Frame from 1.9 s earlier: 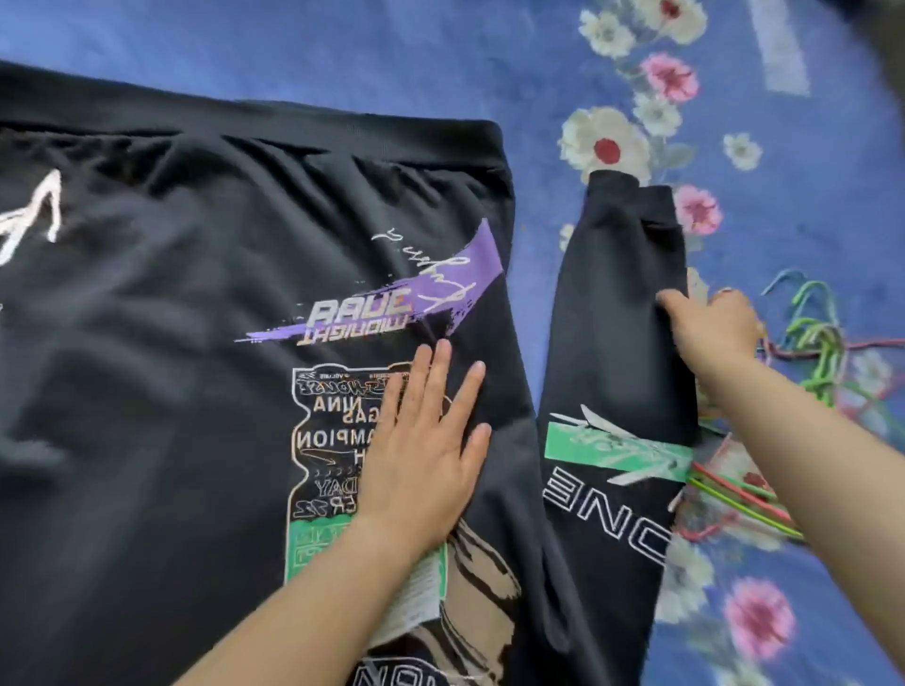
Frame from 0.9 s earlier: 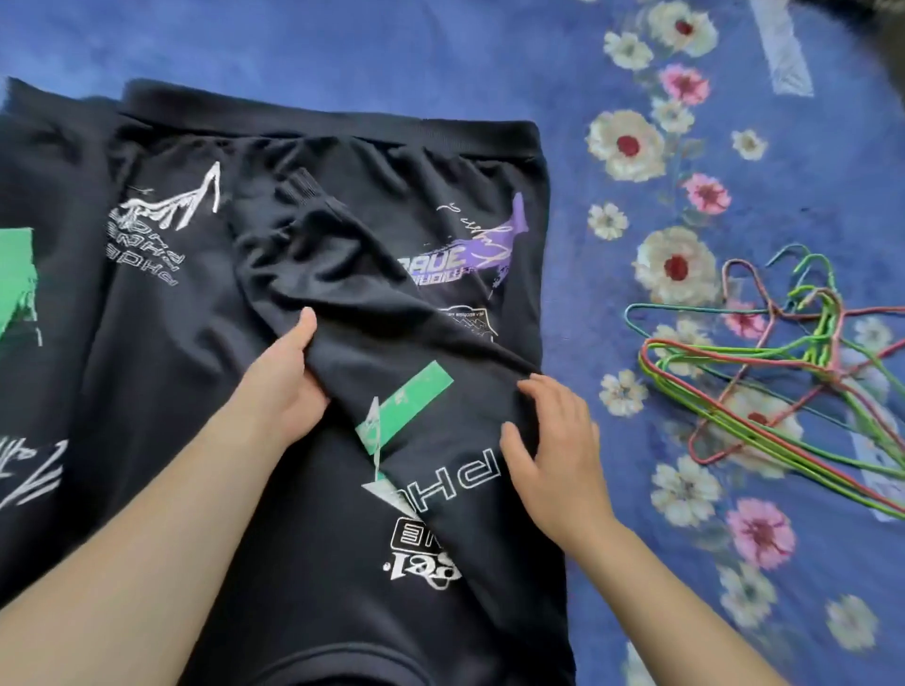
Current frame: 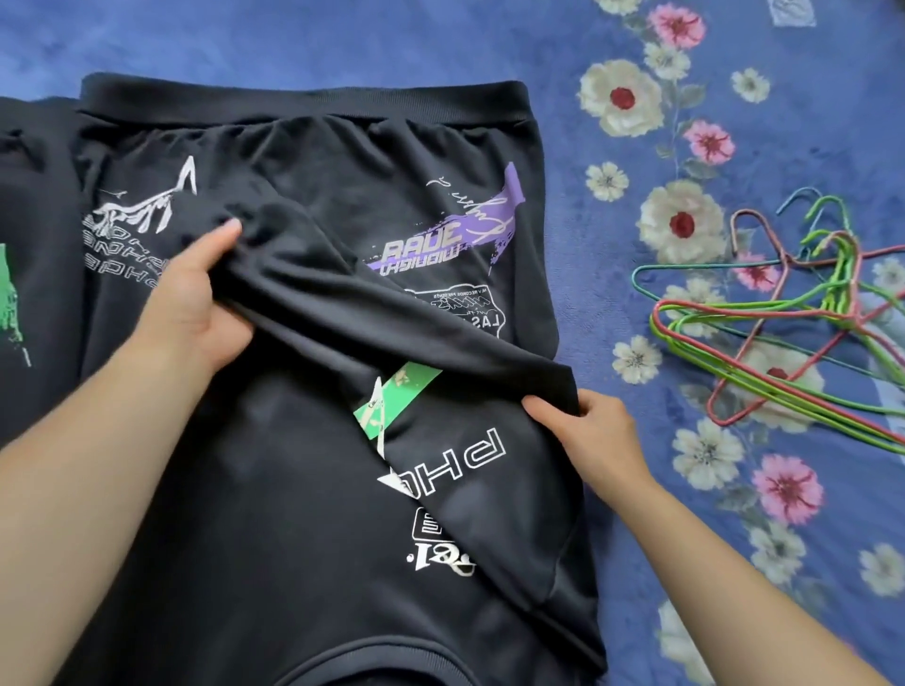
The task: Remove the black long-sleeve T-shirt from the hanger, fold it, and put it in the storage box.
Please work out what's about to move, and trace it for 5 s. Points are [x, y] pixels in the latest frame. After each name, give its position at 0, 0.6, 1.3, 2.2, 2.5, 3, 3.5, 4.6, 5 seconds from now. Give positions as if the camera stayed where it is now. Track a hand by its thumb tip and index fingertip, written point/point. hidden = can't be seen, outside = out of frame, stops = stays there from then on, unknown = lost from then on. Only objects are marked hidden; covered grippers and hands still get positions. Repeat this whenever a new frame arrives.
black long-sleeve printed shirt: [325, 361] [335, 375] [330, 365] [308, 371] [292, 371] [302, 380] [321, 370] [334, 422] [323, 433]
left hand: [256, 226]/[271, 217] [338, 307]/[327, 255] [8, 354]/outside [219, 507]/[228, 426] [142, 570]/[128, 454] [104, 631]/[121, 506] [248, 483]/[222, 419] outside [173, 685]/outside
right hand: [525, 395]/[554, 428] [389, 390]/[389, 324] [369, 397]/[396, 330] [204, 363]/[187, 278] [339, 172]/[327, 168] [427, 235]/[423, 205] [333, 349]/[334, 282] outside/[502, 575] [549, 579]/[529, 583]

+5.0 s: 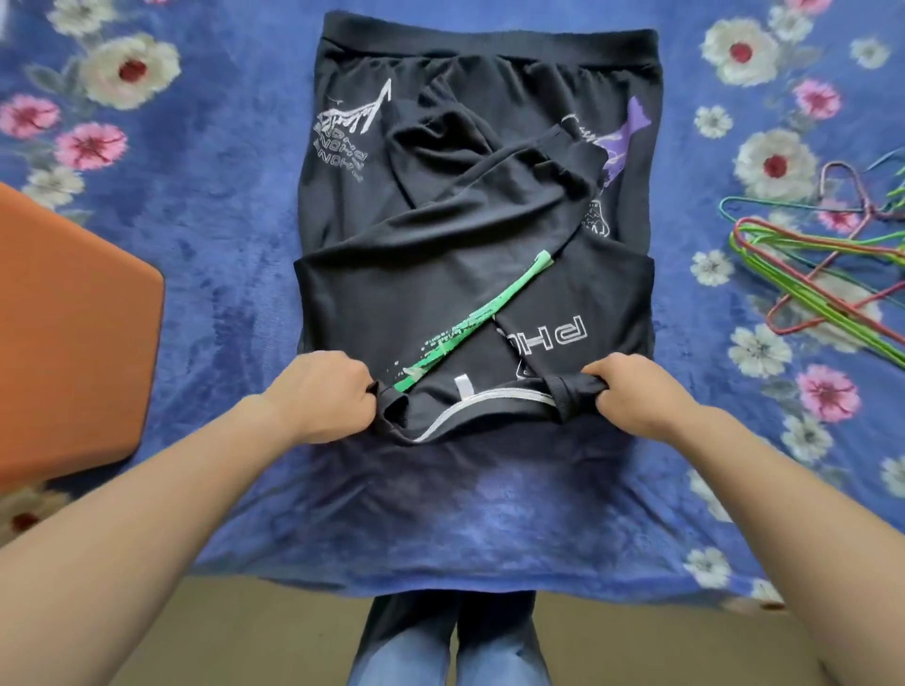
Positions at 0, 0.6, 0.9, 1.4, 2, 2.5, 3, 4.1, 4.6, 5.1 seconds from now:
black long-sleeve printed shirt: [478, 248] [492, 343] [489, 296] [481, 300] [489, 295] [485, 303] [486, 305] [459, 319] [475, 290] [371, 298]
left hand: [361, 388]/[337, 402] [376, 367]/[342, 368] [352, 168]/[346, 183] [419, 282]/[401, 238] [313, 384]/[288, 387] [217, 401]/[238, 403] [459, 313]/[443, 276] [658, 428]/[632, 351] [602, 365]/[640, 290] [357, 363]/[359, 330]
right hand: [615, 393]/[598, 398] [681, 384]/[661, 389] [659, 216]/[650, 220] [523, 289]/[521, 247] [650, 338]/[666, 350] [710, 357]/[697, 383] [534, 303]/[534, 260] [632, 234]/[645, 242] [640, 190]/[622, 186] [328, 186]/[338, 164]

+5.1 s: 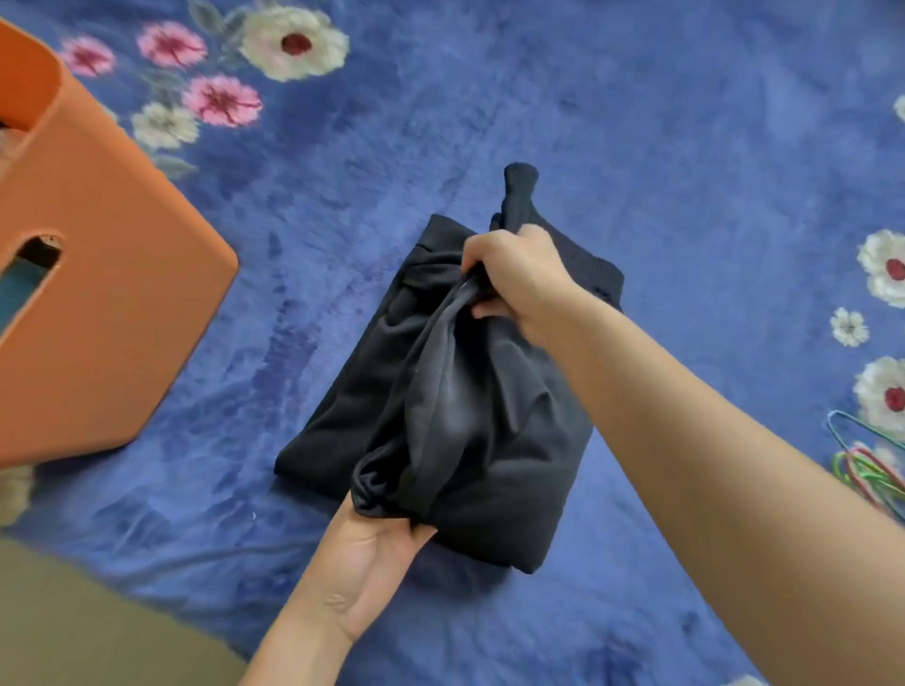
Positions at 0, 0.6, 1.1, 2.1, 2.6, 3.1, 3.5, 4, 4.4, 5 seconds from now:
black long-sleeve printed shirt: [460, 396] [454, 383] [458, 379] [459, 390] [458, 387] [456, 423] [451, 488] [469, 413] [481, 393] [471, 399]
left hand: [439, 502]/[437, 433] [327, 423]/[335, 445] [309, 408]/[312, 444] [435, 366]/[450, 321] [306, 376]/[315, 360] [343, 458]/[328, 400] [330, 501]/[355, 499] [400, 365]/[374, 372] [395, 290]/[388, 332] [460, 359]/[459, 317]
right hand: [465, 263]/[483, 241] [488, 341]/[496, 313] [481, 561]/[491, 538] [502, 372]/[526, 322] [578, 471]/[568, 465] [529, 501]/[574, 454] [559, 540]/[541, 542] [581, 397]/[574, 407] [602, 356]/[603, 402] [518, 392]/[526, 351]

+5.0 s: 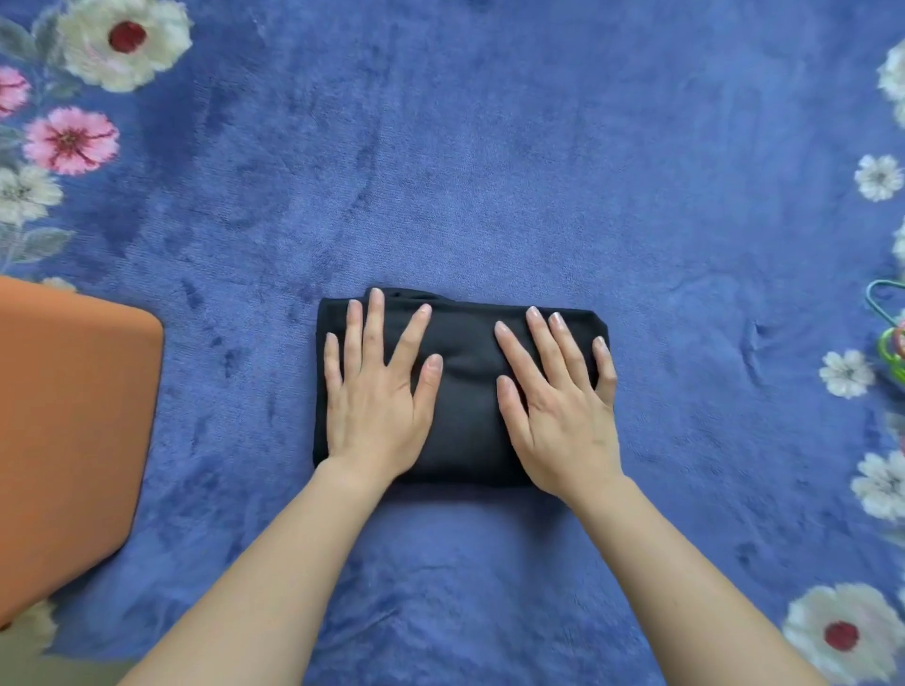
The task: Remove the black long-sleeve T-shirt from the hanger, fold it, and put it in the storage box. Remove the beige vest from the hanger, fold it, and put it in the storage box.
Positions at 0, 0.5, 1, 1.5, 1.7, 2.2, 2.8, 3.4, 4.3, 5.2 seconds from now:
black long-sleeve printed shirt: [461, 390] [468, 398] [469, 505] hidden hidden hidden outside outside outside hidden
left hand: [432, 360]/[419, 309] [364, 371]/[340, 389] [406, 560]/[417, 538] unknown
right hand: [505, 377]/[503, 327] [586, 440]/[584, 470] [512, 469]/[501, 446] unknown

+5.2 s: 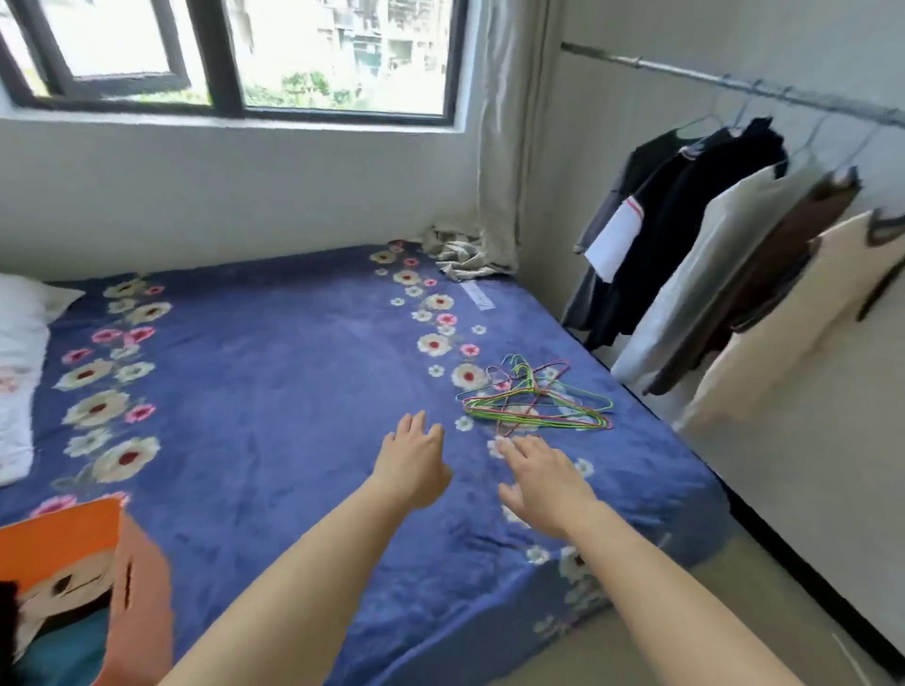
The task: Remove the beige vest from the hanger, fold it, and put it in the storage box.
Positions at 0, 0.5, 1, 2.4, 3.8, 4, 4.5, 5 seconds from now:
beige vest with dark trim: [799, 318] [799, 318] [799, 318] [765, 334] [451, 349] [437, 372] [430, 444] [440, 464]
pale pink hanger: [865, 219] [865, 219] [865, 219] [810, 213] [533, 191] [495, 173] [515, 303] [551, 371]
left hand: [444, 460]/[435, 429] [704, 330]/[690, 305] [861, 246]/[853, 232] [901, 193]/[886, 219] [437, 262]/[453, 279] [407, 290]/[428, 304] [437, 318]/[436, 335] [445, 349]/[462, 350]
right hand: [499, 479]/[500, 439] [763, 355]/[778, 336] outside outside [565, 158]/[589, 182] [549, 152]/[558, 171] [528, 255]/[533, 274] [547, 335]/[537, 337]

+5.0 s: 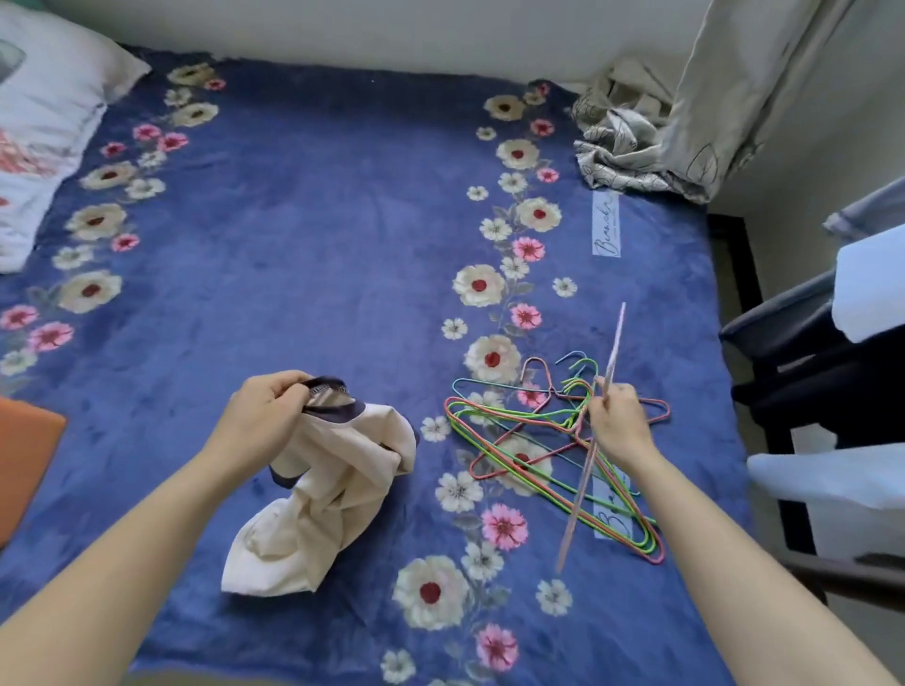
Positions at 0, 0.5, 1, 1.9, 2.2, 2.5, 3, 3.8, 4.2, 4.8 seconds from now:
beige vest with dark trim: [328, 488] [330, 480] [256, 531] outside outside outside [107, 193] [190, 337] [282, 408] [282, 411]
pale pink hanger: [594, 431] [560, 470] [569, 462] stops
left hand: [295, 386]/[329, 399] [319, 369]/[346, 389] [238, 394]/[266, 404] outside outside outside outside [8, 435]/[42, 394] [101, 587]/[133, 545] [291, 609]/[323, 571]
right hand: [595, 394]/[582, 382] [584, 426]/[586, 429] [245, 512]/[223, 443] outside outside outside outside [311, 415]/[303, 423] [354, 573]/[346, 561] [378, 470]/[380, 471]

